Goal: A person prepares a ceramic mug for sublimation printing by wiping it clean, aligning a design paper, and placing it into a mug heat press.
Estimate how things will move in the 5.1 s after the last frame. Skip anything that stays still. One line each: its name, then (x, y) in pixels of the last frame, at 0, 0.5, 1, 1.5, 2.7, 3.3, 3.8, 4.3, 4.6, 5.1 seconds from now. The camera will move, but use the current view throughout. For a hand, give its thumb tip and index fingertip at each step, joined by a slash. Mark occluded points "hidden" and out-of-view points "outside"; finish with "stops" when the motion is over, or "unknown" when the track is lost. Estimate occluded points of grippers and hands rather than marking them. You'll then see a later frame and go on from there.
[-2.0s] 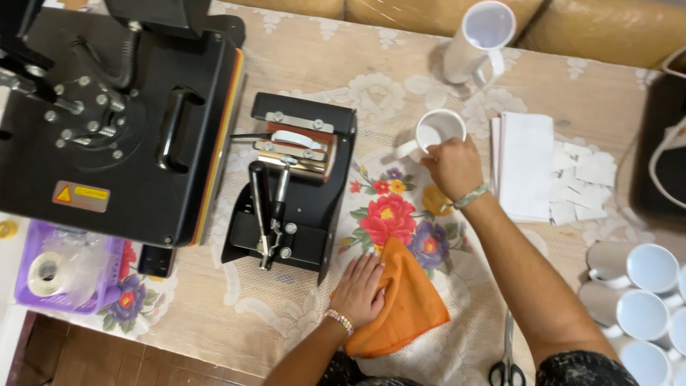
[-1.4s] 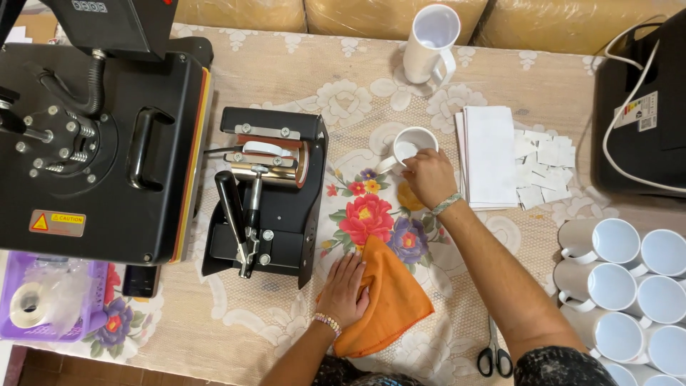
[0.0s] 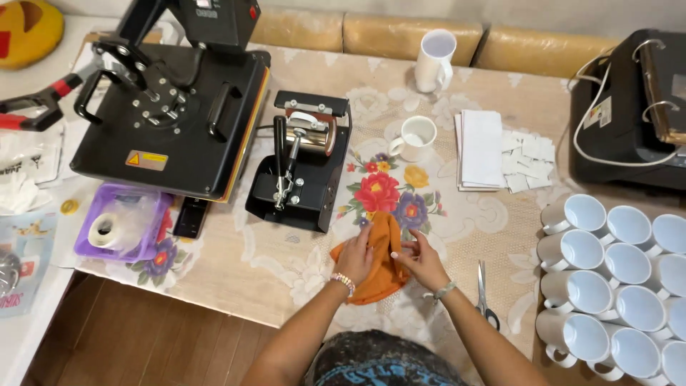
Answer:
orange cloth: (377, 261) (377, 282) (336, 276) (329, 244) (329, 189) (326, 186) stops
left hand: (370, 247)/(371, 220) (354, 281)/(368, 245) (300, 259)/(308, 238) (293, 255)/(297, 213) (295, 114)/(291, 118) (288, 103)/(287, 114) (288, 111)/(285, 114) stops
right hand: (390, 250)/(411, 224) (390, 283)/(390, 245) (342, 244)/(332, 242) (326, 222)/(331, 210) (330, 168)/(341, 177) (328, 163)/(339, 175) stops

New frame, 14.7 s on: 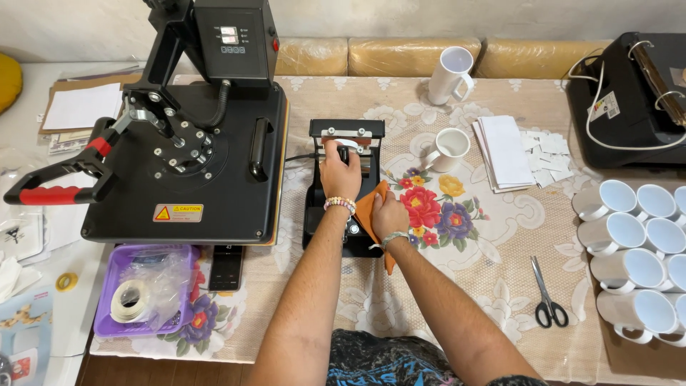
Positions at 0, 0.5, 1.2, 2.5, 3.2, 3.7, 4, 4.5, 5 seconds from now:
left hand: (351, 153)/(344, 149) (351, 153)/(344, 149) (356, 151)/(347, 147) (345, 151)/(339, 149) (347, 152)/(341, 150) (346, 153)/(340, 149) (349, 146)/(344, 149) (345, 139)/(343, 148) (349, 139)/(347, 148)
right hand: (376, 194)/(385, 198) (376, 194)/(384, 199) (379, 193)/(387, 195) (374, 194)/(382, 183) (376, 194)/(384, 183) (371, 192)/(380, 185) (369, 195)/(380, 193) (372, 195)/(381, 193) (374, 196)/(391, 185)

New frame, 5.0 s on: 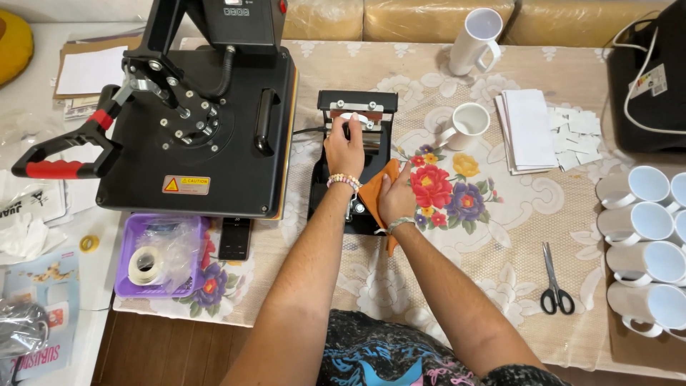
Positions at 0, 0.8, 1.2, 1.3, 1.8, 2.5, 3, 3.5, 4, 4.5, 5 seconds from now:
right hand: (384, 175)/(403, 163) (382, 176)/(393, 169) (383, 176)/(393, 170) (383, 176)/(393, 170) (382, 176)/(394, 171) (369, 177)/(393, 170) (373, 177)/(393, 171) (379, 176)/(394, 171) (368, 182)/(394, 171) (358, 206)/(398, 188) (356, 204)/(395, 185)

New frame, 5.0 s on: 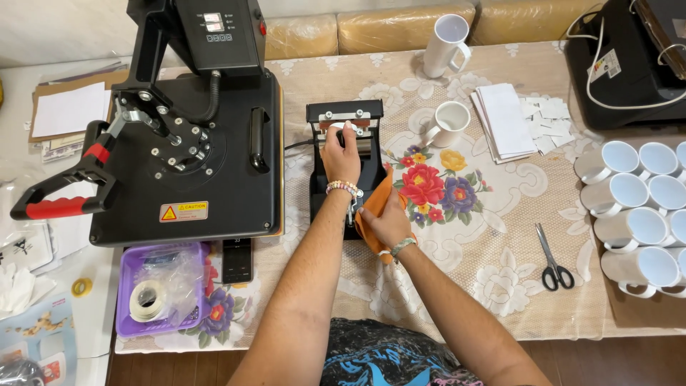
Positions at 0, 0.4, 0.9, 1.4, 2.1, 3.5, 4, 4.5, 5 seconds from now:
orange cloth: (378, 206) (379, 206) (380, 204) (377, 193) (379, 196) (380, 193) (384, 193) (400, 206) (376, 195)
right hand: (357, 208)/(391, 185) (364, 212)/(393, 187) (365, 237)/(373, 212) (359, 196)/(358, 191) (366, 202)/(361, 199) (375, 208)/(365, 198) (377, 208)/(371, 204) (404, 192)/(401, 191) (372, 200)/(372, 180)

